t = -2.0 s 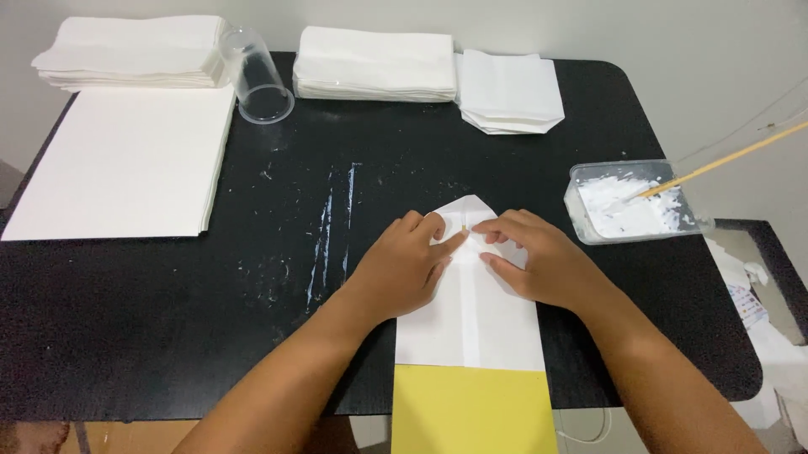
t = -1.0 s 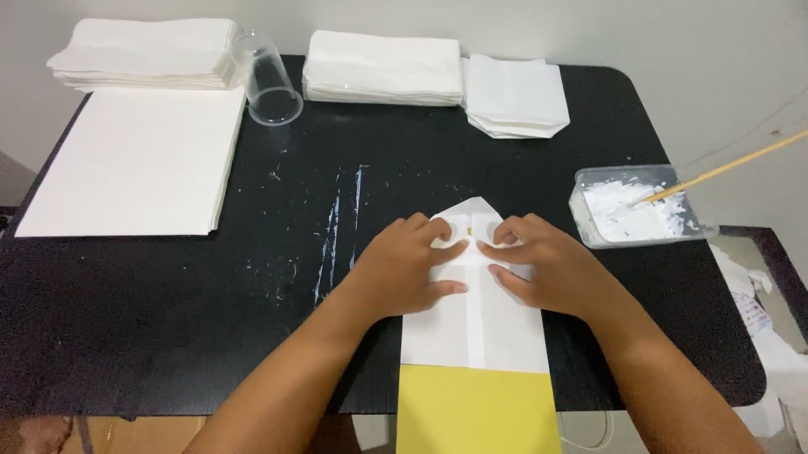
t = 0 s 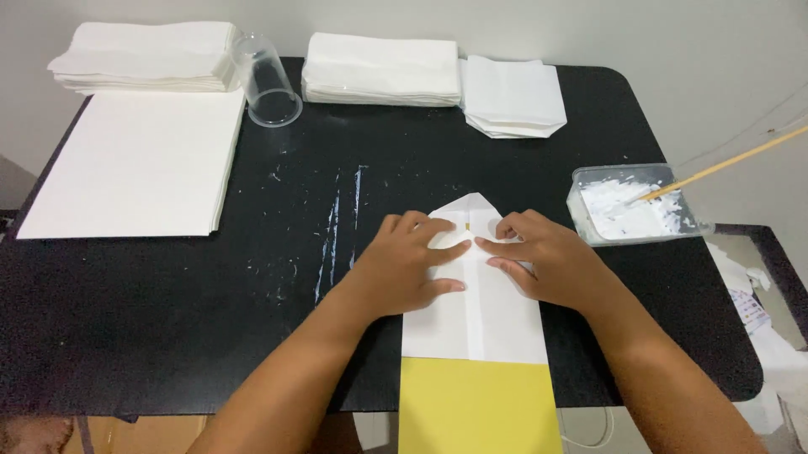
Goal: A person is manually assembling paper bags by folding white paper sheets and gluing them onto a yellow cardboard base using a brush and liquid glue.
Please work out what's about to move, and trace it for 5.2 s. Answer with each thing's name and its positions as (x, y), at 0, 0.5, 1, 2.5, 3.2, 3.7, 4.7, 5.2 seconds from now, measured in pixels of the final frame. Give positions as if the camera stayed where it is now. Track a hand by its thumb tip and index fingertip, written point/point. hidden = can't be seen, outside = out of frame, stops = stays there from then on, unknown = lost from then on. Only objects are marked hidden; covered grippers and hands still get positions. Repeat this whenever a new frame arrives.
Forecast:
white paper bag: (473, 288) (475, 286) (477, 290) (477, 289) (480, 288) (479, 289) (484, 303) (484, 303)
wooden glue brush: (722, 165) (722, 165) (722, 165) (722, 165) (742, 173) (741, 162) (742, 171) (738, 159)
left hand: (461, 290)/(462, 249) (467, 287)/(465, 237) (450, 277)/(438, 268) (453, 275)/(459, 254) (449, 266)/(460, 253) (441, 264)/(458, 251) (456, 274)/(463, 250) (475, 287)/(478, 242)
right hand: (492, 260)/(482, 247) (483, 277)/(478, 245) (496, 278)/(494, 254) (780, 181)/(778, 191) (760, 162)/(755, 163) (706, 167)/(700, 161) (749, 161)/(741, 168) (694, 170)/(685, 164)

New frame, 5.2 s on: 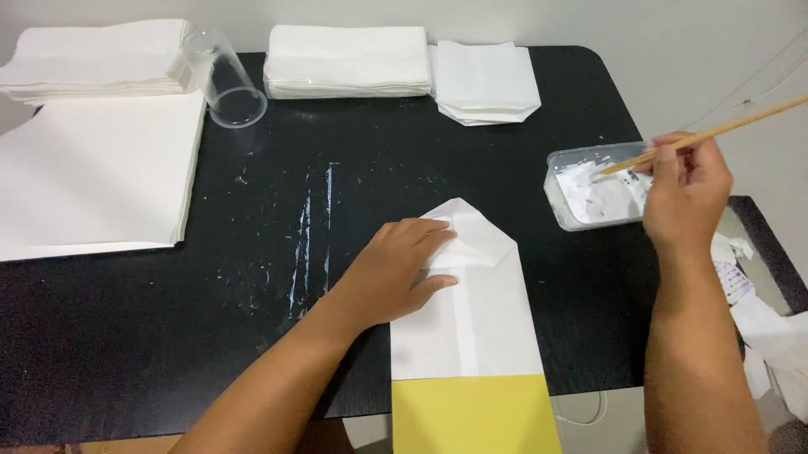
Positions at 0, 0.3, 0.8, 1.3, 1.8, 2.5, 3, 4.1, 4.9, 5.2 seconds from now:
wooden glue brush: (707, 134) (704, 135) (701, 150) (599, 183) (563, 179) (568, 177) (571, 153) (568, 158) (574, 165) (568, 170)
left hand: (452, 281)/(453, 235) (451, 278)/(457, 236) (469, 293)/(473, 232) (480, 299)/(471, 231) (482, 300)/(483, 245) (483, 300)/(484, 245) (482, 299)/(482, 246) (484, 303)/(484, 248) (480, 302)/(463, 229) (479, 301)/(460, 229)
right hand: (667, 146)/(659, 141) (665, 148)/(650, 142) (718, 132)/(719, 138) (540, 181)/(547, 171) (495, 198)/(498, 179) (501, 190)/(505, 173) (512, 168)/(515, 171) (505, 165)/(506, 167) (515, 170)/(520, 162) (508, 177)/(514, 164)

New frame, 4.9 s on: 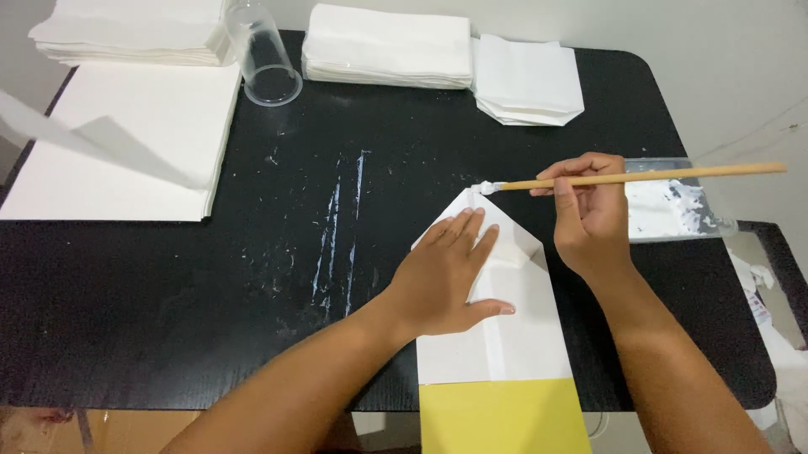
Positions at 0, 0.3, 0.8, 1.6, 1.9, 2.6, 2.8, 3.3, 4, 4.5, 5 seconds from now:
white paper bag: (489, 293) (488, 292) (488, 293) (488, 294) (487, 293) (488, 295) (488, 295) (489, 296) (484, 295) (483, 315) (485, 308)
wooden glue brush: (631, 177) (624, 182) (640, 189) (664, 191) (666, 185) (750, 186) (744, 181) stops
left hand: (512, 310)/(498, 233) (510, 309)/(495, 232) (510, 309)/(494, 232) (510, 310)/(494, 233) (511, 308)/(494, 233) (491, 265)/(491, 242) (482, 260)/(486, 247) (466, 252)/(468, 226) (461, 251)/(438, 198) (462, 264)/(443, 193) (462, 257)/(459, 191)
right hand: (562, 176)/(569, 168) (554, 183)/(561, 170) (564, 184)/(573, 169) (581, 192)/(589, 178) (580, 195)/(585, 182) (740, 171)/(760, 169) (721, 171)/(723, 173) (730, 163)/(715, 184) (476, 259)/(505, 208) (480, 273)/(510, 203) (480, 263)/(499, 201)

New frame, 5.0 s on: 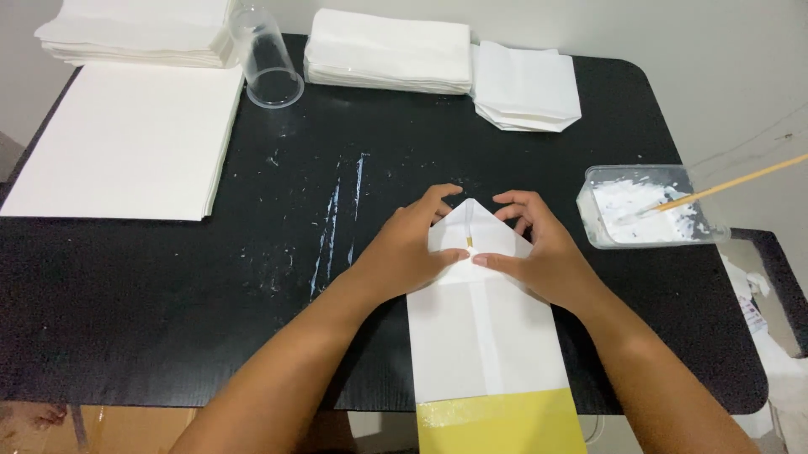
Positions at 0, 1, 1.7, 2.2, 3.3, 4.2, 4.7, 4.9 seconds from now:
left hand: (461, 258)/(459, 193) (462, 274)/(471, 234) (470, 276)/(471, 244) (458, 275)/(447, 231) (468, 277)/(465, 231) (451, 249)/(441, 224) (471, 285)/(471, 243) (471, 283)/(470, 242)
right hand: (478, 264)/(498, 203) (485, 261)/(481, 232) (484, 262)/(477, 247) (488, 262)/(491, 227) (486, 261)/(487, 227) (484, 260)/(488, 225) (485, 264)/(482, 239) (484, 264)/(477, 246)

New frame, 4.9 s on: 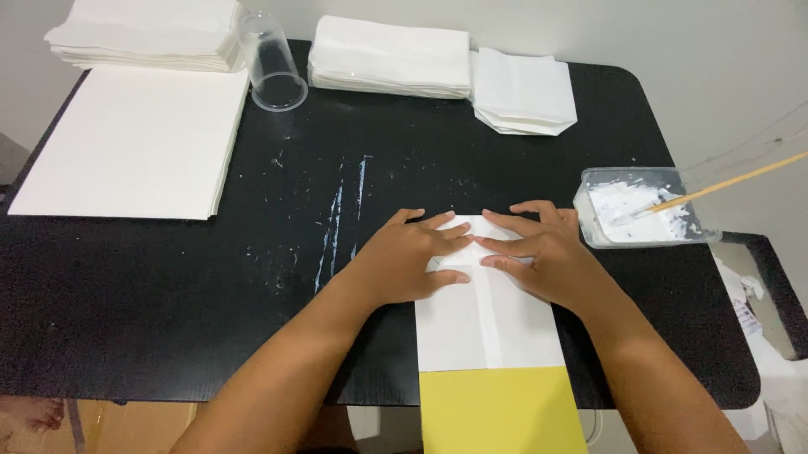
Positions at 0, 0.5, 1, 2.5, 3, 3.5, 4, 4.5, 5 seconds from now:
left hand: (472, 280)/(470, 241) (466, 270)/(470, 239) (467, 274)/(474, 240) (461, 273)/(467, 238) (463, 271)/(469, 239) (462, 272)/(470, 244) (458, 269)/(466, 255) (448, 270)/(452, 252) (457, 252)/(457, 242)
right hand: (484, 262)/(477, 245) (491, 259)/(491, 248) (492, 261)/(480, 242) (503, 240)/(505, 240) (503, 237)/(515, 244) (492, 259)/(488, 232) (488, 268)/(480, 243) (487, 274)/(484, 242) (495, 252)/(487, 242)

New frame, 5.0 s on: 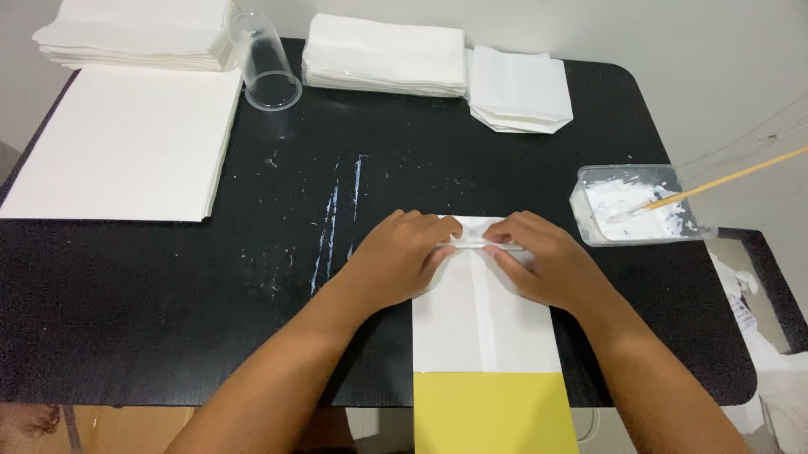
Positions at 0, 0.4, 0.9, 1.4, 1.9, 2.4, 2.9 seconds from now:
white paper bag: (484, 299) (487, 313) (476, 337) (519, 384) (586, 401) (527, 416) (567, 361)
yellow cardboard template: (491, 414) (491, 422) (446, 433) outside outside outside (247, 426)
left hand: (454, 251)/(453, 242) (449, 247)/(451, 238) (457, 267)/(463, 237) (433, 390)/(445, 305) outside outside/(213, 450) outside/(215, 405)
right hand: (491, 251)/(483, 242) (491, 244)/(486, 230) (488, 296)/(508, 259) (555, 355)/(573, 328) (709, 434)/(739, 387) outside/(674, 452) (695, 388)/(687, 380)

